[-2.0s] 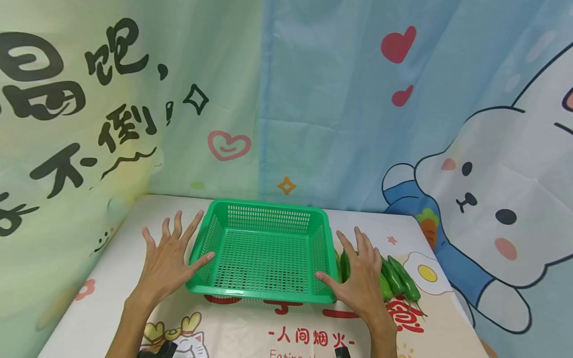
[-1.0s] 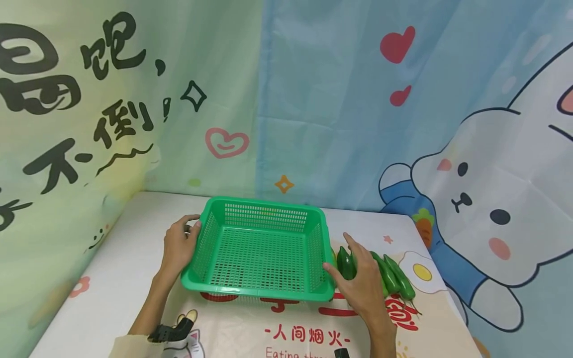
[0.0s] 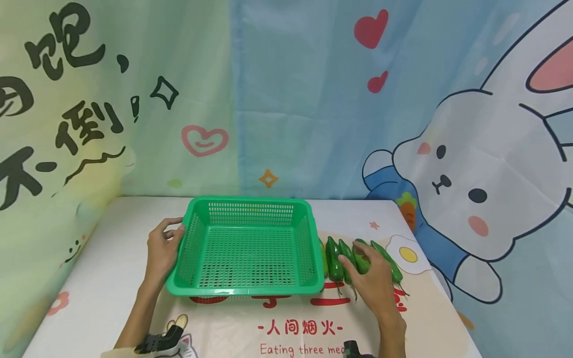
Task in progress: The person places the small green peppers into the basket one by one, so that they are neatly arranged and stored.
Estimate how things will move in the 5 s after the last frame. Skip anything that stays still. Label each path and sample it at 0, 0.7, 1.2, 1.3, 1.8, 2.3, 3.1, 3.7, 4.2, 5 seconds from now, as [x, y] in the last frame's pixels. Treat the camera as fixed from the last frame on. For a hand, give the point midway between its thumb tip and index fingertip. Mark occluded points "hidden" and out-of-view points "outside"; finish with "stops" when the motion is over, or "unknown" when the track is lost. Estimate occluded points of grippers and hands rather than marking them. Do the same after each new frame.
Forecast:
right hand: [352, 249] [379, 252] [393, 252] [395, 251] [397, 252] [398, 254] [394, 257] [393, 257] [392, 257] [398, 257]

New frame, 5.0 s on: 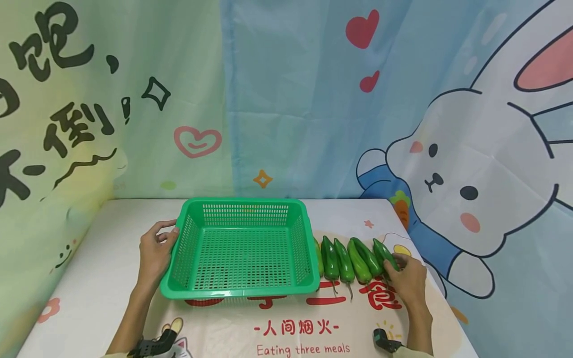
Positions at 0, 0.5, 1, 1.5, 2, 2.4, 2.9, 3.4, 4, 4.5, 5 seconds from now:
small green pepper: [386, 258] [387, 258] [386, 257] [380, 256] [375, 255] [369, 255] [362, 254] [354, 253] [343, 249] [334, 247] [325, 245]
right hand: [393, 255] [395, 254] [395, 253] [390, 251] [385, 250] [381, 249] [374, 248] [364, 246] [354, 243] [346, 240] [337, 239]

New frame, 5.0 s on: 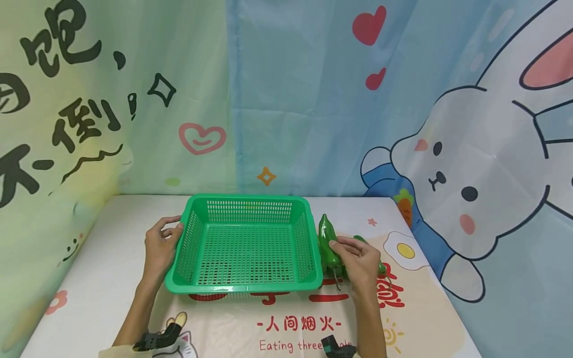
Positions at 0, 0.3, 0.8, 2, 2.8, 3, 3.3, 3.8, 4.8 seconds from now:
small green pepper: [328, 243] [322, 240] [316, 239] [300, 236] [290, 235] [288, 235] [284, 234] [275, 234] [261, 237]
right hand: [340, 237] [336, 236] [328, 234] [312, 233] [303, 232] [301, 232] [297, 232] [288, 233] [273, 235]

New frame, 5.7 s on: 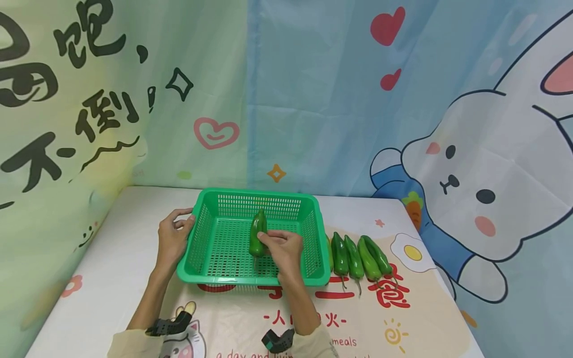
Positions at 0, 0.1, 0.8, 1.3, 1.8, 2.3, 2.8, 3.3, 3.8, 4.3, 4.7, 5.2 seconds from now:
small green pepper: [258, 234] [257, 234] [246, 234] [238, 234] [229, 235] [220, 235] [212, 238] [211, 240] [211, 242] stops
right hand: [270, 232] [269, 232] [259, 231] [250, 232] [243, 233] [235, 231] [227, 234] [223, 233] [223, 236] [223, 238] [225, 237] [232, 238]

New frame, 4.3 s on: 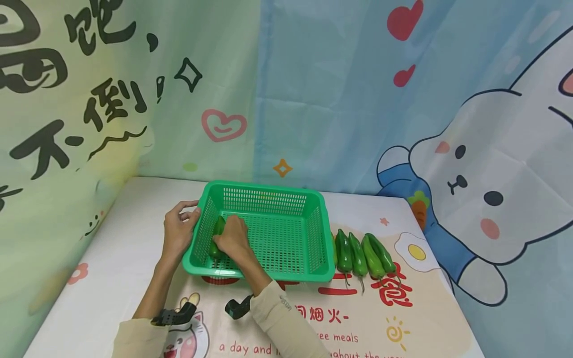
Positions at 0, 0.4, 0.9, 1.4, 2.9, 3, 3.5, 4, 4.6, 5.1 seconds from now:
right hand: [228, 232] [230, 231] [237, 232] [243, 237] [274, 228] [276, 228] [287, 227] [301, 227] [314, 228] [327, 230]

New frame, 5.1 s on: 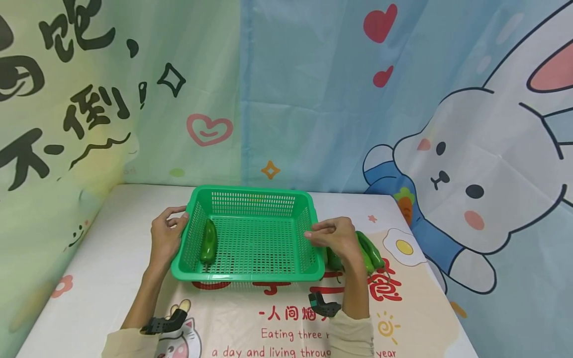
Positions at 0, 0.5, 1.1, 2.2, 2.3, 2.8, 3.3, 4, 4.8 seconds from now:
right hand: [316, 229] [325, 231] [342, 235] [374, 236] [376, 236] [381, 240] [380, 243] [375, 247] [375, 247]

